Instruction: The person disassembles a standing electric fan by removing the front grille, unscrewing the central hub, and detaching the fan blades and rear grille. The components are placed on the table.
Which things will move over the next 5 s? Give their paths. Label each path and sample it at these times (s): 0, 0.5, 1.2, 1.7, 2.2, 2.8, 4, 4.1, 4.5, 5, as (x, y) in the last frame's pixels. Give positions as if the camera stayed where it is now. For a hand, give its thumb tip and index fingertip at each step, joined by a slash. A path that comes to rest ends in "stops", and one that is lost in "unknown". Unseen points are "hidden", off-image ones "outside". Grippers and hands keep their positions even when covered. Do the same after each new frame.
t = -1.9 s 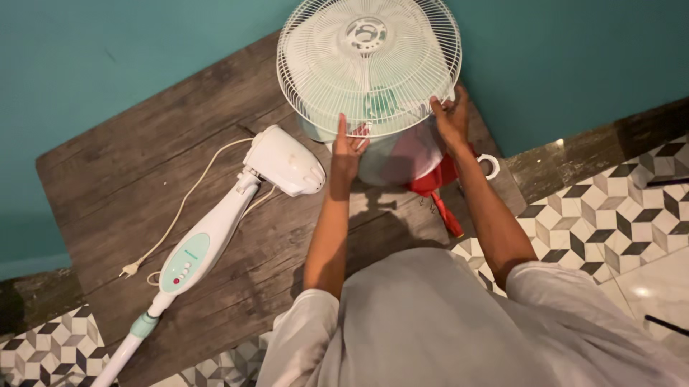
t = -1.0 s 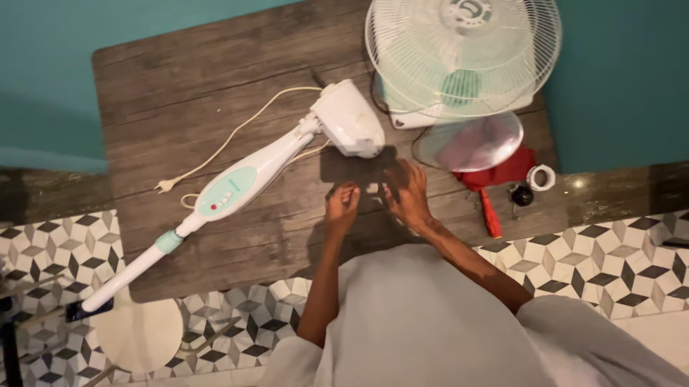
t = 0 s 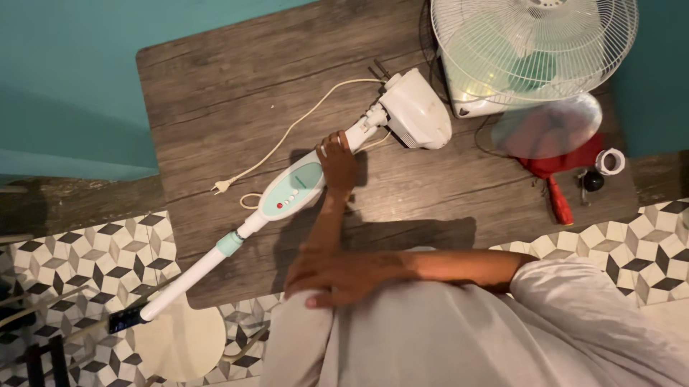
white fan stand with motor and cord: (318, 169) (318, 170) (322, 168) (326, 166) (324, 165) (322, 166) (329, 176) (331, 175) (332, 183) (332, 197)
left hand: (350, 149)/(340, 129) (350, 149)/(341, 130) (356, 150)/(347, 128) (368, 157)/(351, 128) (367, 156)/(350, 128) (364, 155)/(347, 129) (337, 200)/(312, 162) (336, 200)/(313, 162) (333, 210)/(315, 170) (332, 224)/(314, 185)
right hand: (312, 297)/(293, 284) (336, 209)/(326, 196) (344, 215)/(341, 201) (406, 185)/(411, 152) (421, 148)/(443, 107) (426, 151)/(440, 116) (403, 134)/(432, 71) (403, 135)/(431, 73) (408, 148)/(439, 90) (408, 169)/(444, 115)

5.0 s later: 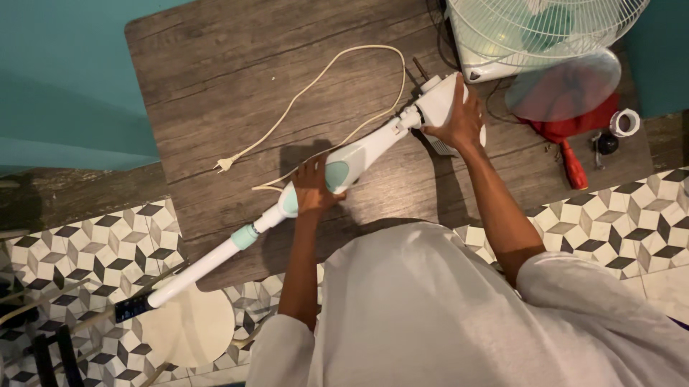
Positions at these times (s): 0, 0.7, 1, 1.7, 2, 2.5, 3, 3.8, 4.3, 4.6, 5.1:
white fan stand with motor and cord: (346, 164) (352, 175) (353, 175) (360, 175) (364, 169) (378, 170) (389, 180) (395, 179) (388, 191) (385, 194) (389, 190)
red-handled screwdriver: (571, 161) (571, 161) (571, 161) (571, 161) (571, 161) (571, 161) (571, 161) (542, 139) (591, 146) (664, 144) (626, 96)
left hand: (344, 193)/(326, 153) (348, 198)/(332, 159) (354, 203)/(336, 157) (441, 147)/(421, 118) (456, 142)/(439, 116) (463, 140)/(438, 99) (470, 149)/(433, 115) (476, 157)/(438, 117) (481, 160)/(450, 112) (478, 167)/(450, 114) (479, 166)/(452, 113)
right hand: (422, 133)/(462, 74) (430, 146)/(469, 92) (431, 146)/(475, 94) (441, 147)/(485, 102) (449, 145)/(492, 104) (448, 141)/(504, 97) (451, 145)/(499, 101) (530, 162)/(540, 155) (576, 164)/(598, 164) (674, 153)/outside (612, 129)/(635, 118)

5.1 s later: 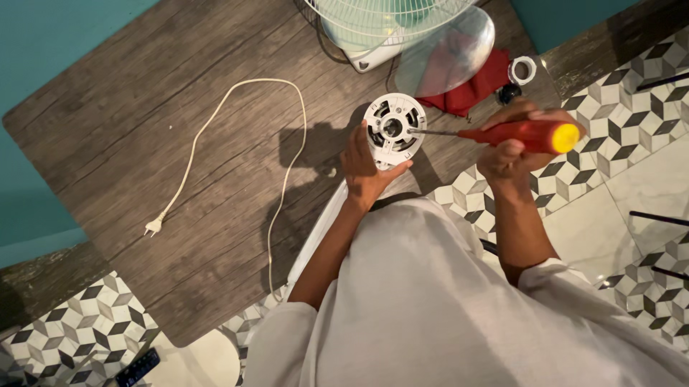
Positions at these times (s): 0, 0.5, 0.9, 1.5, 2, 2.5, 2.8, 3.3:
white fan stand with motor and cord: (324, 224) (324, 224) (325, 227) (323, 232) (306, 213) (318, 179) (321, 183) (314, 186)
red-handled screwdriver: (501, 134) (455, 157) (439, 120) (487, 62) (509, 113) (453, 138) (435, 139) (410, 135)
left hand: (409, 164)/(362, 122) (411, 165)/(363, 123) (411, 165)/(362, 123) (399, 168)/(360, 135) (365, 136)/(343, 115) (332, 104)/(331, 106) (328, 110)/(323, 101) (302, 213)/(286, 204)
right hand: (509, 142)/(536, 112) (435, 161)/(467, 144) (409, 133)/(453, 96) (495, 52)/(524, 17) (560, 96)/(577, 101) (500, 130)/(497, 136) (472, 131)/(468, 138) (434, 117)/(442, 135)

